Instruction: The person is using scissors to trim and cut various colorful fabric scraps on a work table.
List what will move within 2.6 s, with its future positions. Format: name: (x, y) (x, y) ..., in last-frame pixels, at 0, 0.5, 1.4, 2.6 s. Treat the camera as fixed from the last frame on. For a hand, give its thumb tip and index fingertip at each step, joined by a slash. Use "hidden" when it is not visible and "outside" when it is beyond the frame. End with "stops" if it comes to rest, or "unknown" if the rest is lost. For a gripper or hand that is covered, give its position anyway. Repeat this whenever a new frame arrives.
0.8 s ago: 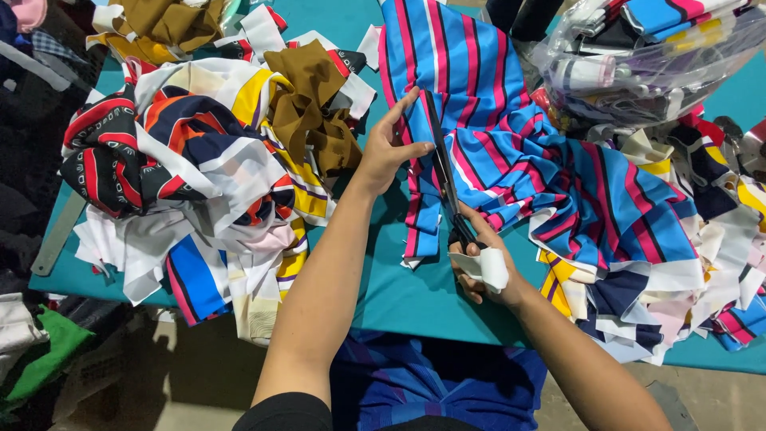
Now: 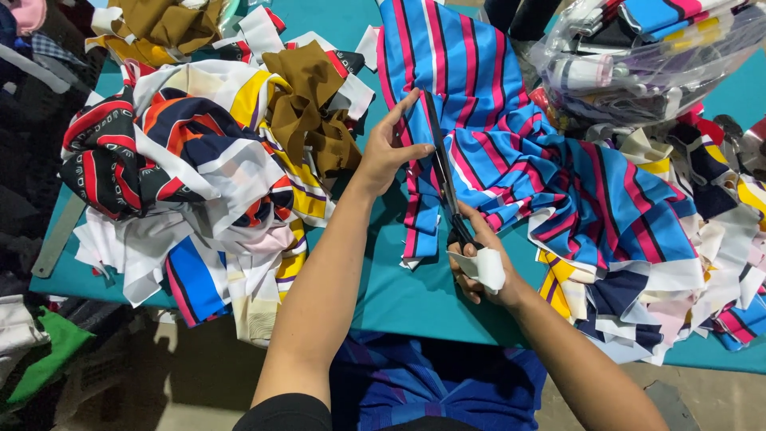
right hand: (467, 248)/(451, 201) (444, 254)/(431, 214) (452, 246)/(448, 203) (451, 247)/(446, 202)

